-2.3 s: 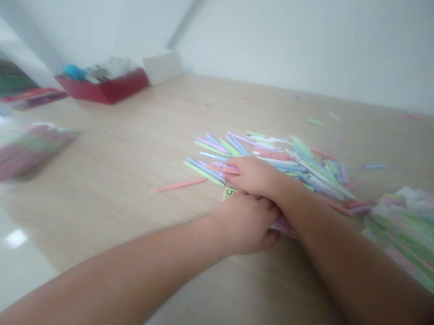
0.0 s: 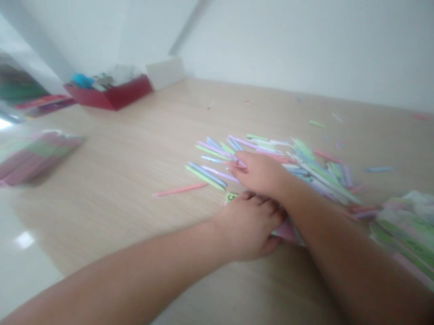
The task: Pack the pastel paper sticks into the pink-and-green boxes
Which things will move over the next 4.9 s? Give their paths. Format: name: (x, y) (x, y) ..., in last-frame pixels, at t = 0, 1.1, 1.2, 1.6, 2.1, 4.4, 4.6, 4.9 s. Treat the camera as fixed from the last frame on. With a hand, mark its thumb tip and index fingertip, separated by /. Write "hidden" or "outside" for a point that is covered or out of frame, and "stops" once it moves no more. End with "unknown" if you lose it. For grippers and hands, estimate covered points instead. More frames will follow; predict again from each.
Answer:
bunch of pastel sticks: (237, 164) (230, 175) (230, 175) (233, 168) (246, 175) (221, 182) (223, 181) (224, 176)
left hand: (281, 240)/(283, 216) (278, 240)/(279, 216) (279, 240)/(281, 216) (281, 240)/(286, 211) (282, 240)/(287, 211) (283, 240)/(289, 209) (284, 239)/(291, 209) (283, 241)/(291, 212)
right hand: (233, 167)/(236, 165) (229, 181)/(226, 180) (233, 181)/(229, 180) (239, 174)/(235, 177) (237, 175)/(229, 180) (218, 186)/(214, 186) (217, 184)/(220, 185) (220, 177)/(223, 180)

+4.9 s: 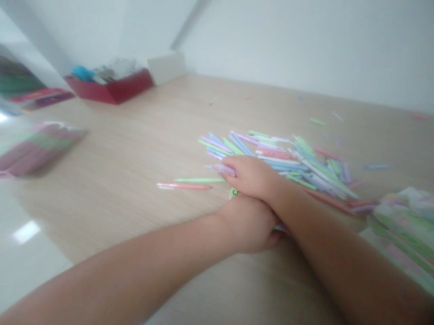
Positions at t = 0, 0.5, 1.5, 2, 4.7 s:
bunch of pastel sticks: (227, 171) (226, 172) (227, 173) (227, 170) (298, 163)
pastel green stick: (199, 180) (199, 180) (199, 175) (199, 174) (257, 162)
left hand: (284, 233)/(292, 205) (283, 232)/(290, 203) (282, 233)/(291, 204) (279, 232)/(287, 208) (275, 223)/(277, 203)
right hand: (223, 172)/(226, 175) (221, 172)/(225, 177) (222, 179)/(226, 178) (223, 178)/(221, 169) (277, 158)/(283, 175)

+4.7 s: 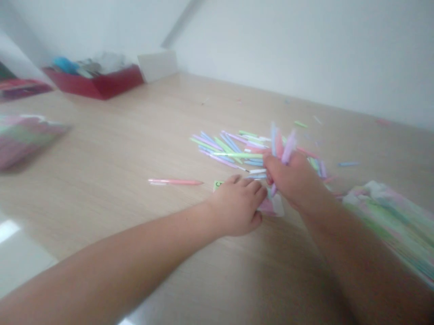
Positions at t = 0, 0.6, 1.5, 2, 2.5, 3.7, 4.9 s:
pink-and-green box: (250, 197) (234, 191) (234, 191) (234, 191) (234, 191) (249, 195) (285, 212)
bunch of pastel sticks: (280, 158) (308, 221) (295, 234) (294, 237) (290, 238) (298, 233) (400, 221)
pastel green stick: (243, 155) (274, 190) (284, 220) (284, 227) (278, 230) (293, 219) (411, 213)
pastel purple stick: (285, 159) (311, 232) (300, 244) (297, 245) (303, 246) (307, 241) (406, 233)
left hand: (261, 214)/(263, 195) (276, 189)/(272, 181) (283, 213)/(286, 183) (283, 212)/(285, 195) (278, 201)/(279, 185) (264, 203)/(267, 174) (284, 232)/(289, 190)
right hand: (262, 154)/(268, 169) (289, 203)/(289, 202) (273, 228)/(277, 247) (272, 225)/(277, 243) (277, 223)/(267, 222) (286, 218)/(279, 223) (386, 196)/(381, 202)

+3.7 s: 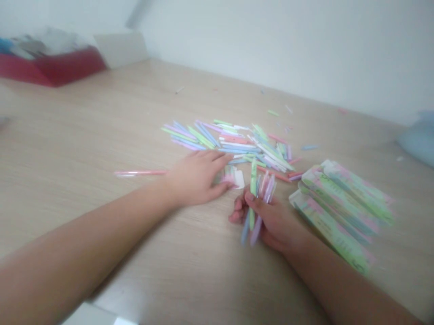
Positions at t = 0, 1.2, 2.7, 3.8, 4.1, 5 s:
pink-and-green box: (216, 178) (243, 188) (241, 187) (238, 182) (238, 183) (234, 179)
bunch of pastel sticks: (257, 206) (323, 182) (283, 185) hidden hidden hidden
pastel green stick: (253, 194) (329, 174) (283, 182) hidden hidden hidden
pastel purple stick: (263, 211) (326, 191) (290, 195) (282, 193) (265, 189) (264, 186)
left hand: (232, 184)/(235, 158) (246, 207)/(251, 170) (246, 207)/(253, 168) (243, 201)/(246, 163) (242, 201)/(246, 164) (239, 196)/(244, 163)
right hand: (246, 193)/(243, 200) (313, 162)/(313, 170) (273, 183)/(267, 166) (333, 169)/(325, 157) (291, 174)/(270, 160) (276, 187)/(274, 183)

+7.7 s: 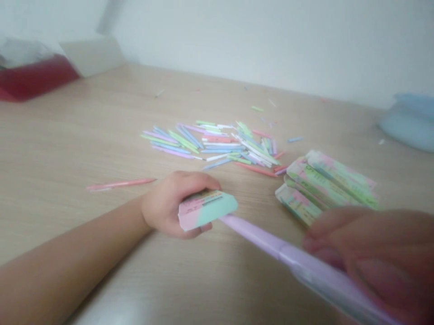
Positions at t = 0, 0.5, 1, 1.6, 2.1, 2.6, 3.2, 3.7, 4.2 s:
pink-and-green box: (203, 207) (195, 208) (193, 215) (204, 206) (208, 201) (209, 201) (211, 202) (213, 208) (214, 207)
left hand: (209, 229)/(222, 197) (207, 221)/(221, 195) (208, 223)/(221, 198) (207, 218)/(220, 193) (210, 215)/(223, 192) (210, 214)/(222, 191) (210, 216)/(223, 193) (214, 221)/(224, 197) (214, 219)/(225, 196)

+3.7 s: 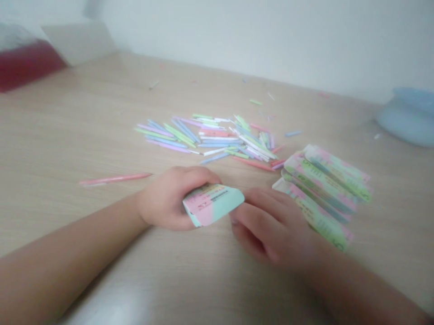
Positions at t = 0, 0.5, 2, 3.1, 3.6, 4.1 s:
pink-and-green box: (210, 202) (211, 201) (213, 185) (209, 179) (210, 175) (210, 175)
pastel purple stick: hidden hidden hidden (235, 177) (270, 161) (265, 187)
left hand: (211, 215)/(221, 191) (211, 213)/(222, 190) (208, 191)/(217, 173) (209, 191)/(215, 160) (206, 186)/(213, 159) (206, 186)/(213, 158)
right hand: (237, 216)/(229, 220) (231, 217)/(229, 215) (235, 187)/(230, 185) (246, 172)/(244, 172) (286, 151)/(290, 150) (267, 154)/(269, 155)

